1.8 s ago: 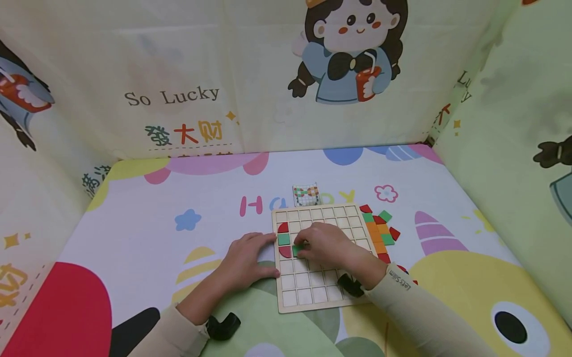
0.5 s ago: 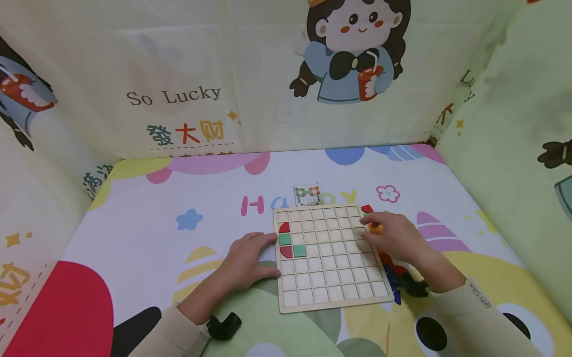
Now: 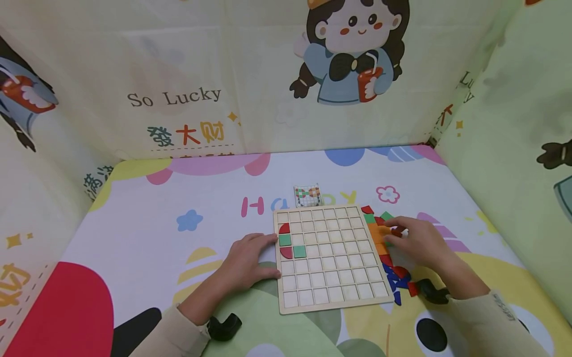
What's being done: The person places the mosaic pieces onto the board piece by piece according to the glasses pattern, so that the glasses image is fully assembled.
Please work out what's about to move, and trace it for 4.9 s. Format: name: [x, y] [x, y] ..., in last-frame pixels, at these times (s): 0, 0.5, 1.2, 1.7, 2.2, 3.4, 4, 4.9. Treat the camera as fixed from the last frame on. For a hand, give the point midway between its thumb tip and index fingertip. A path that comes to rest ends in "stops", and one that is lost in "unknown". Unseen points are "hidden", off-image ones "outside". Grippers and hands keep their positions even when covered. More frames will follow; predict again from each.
red quarter-circle tile: [396, 232] [396, 232] [398, 230] [399, 229] [401, 228] [372, 226] [339, 233] [314, 243]
right hand: [386, 235] [396, 236] [398, 233] [397, 233] [398, 233] [369, 230] [336, 239] [309, 252]

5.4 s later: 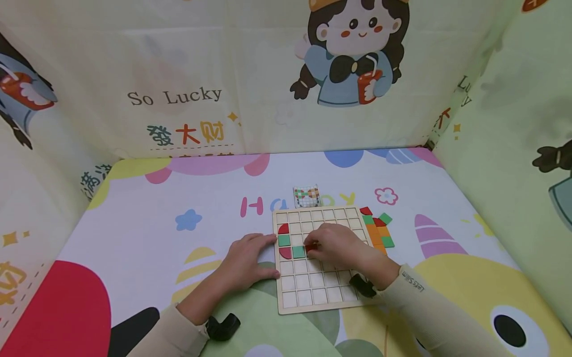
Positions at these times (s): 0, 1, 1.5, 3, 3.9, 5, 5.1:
right hand: [306, 255] [305, 254] [316, 243] [379, 238] [386, 242] [392, 242] [393, 242]

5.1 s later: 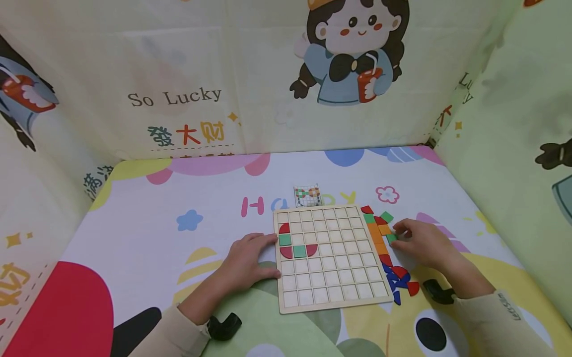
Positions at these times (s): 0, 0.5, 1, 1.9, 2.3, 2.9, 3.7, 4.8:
green square tile: [391, 238] [392, 238] [394, 239] [366, 227] [344, 225] [321, 227] [311, 236] [310, 238]
right hand: [394, 241] [396, 243] [396, 243] [367, 230] [346, 227] [323, 229] [309, 238] [318, 231]

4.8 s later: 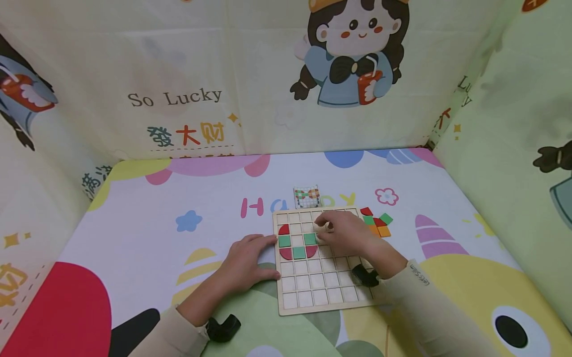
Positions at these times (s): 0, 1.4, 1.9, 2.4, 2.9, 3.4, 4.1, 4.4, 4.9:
red quarter-circle tile: [379, 222] [380, 224] [390, 231] [388, 229] [388, 228] [388, 228] [360, 221] [343, 221] [323, 221]
orange square tile: [383, 231] [384, 232] [391, 242] stops
right hand: [318, 232] [380, 231] [391, 237] [389, 234] [388, 234] [387, 232] [359, 224] [341, 225] [321, 226]

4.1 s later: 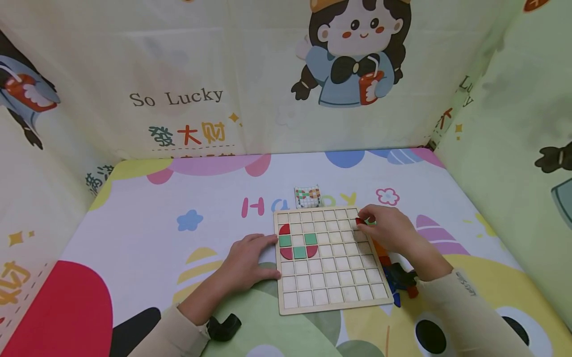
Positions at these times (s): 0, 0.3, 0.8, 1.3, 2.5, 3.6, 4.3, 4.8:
red quarter-circle tile: [361, 221] [343, 221] [324, 221] [312, 223] [307, 226] stops
right hand: [359, 224] [342, 225] [322, 226] [308, 229] [305, 231] [353, 219] [382, 219] [385, 221]

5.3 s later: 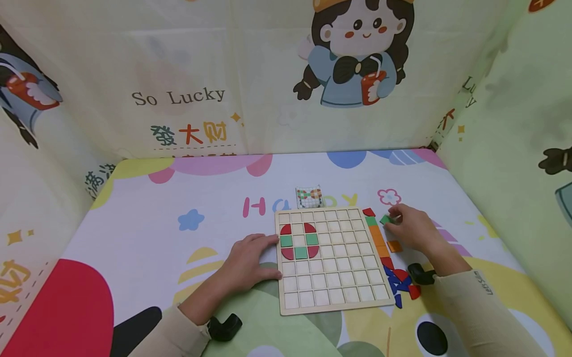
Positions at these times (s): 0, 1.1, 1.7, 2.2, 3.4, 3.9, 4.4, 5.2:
green square tile: [386, 220] [362, 216] [332, 222] [312, 226] [296, 227] stops
right hand: [388, 222] [366, 217] [335, 223] [313, 227] [296, 229] [295, 230] [303, 225] [350, 224]

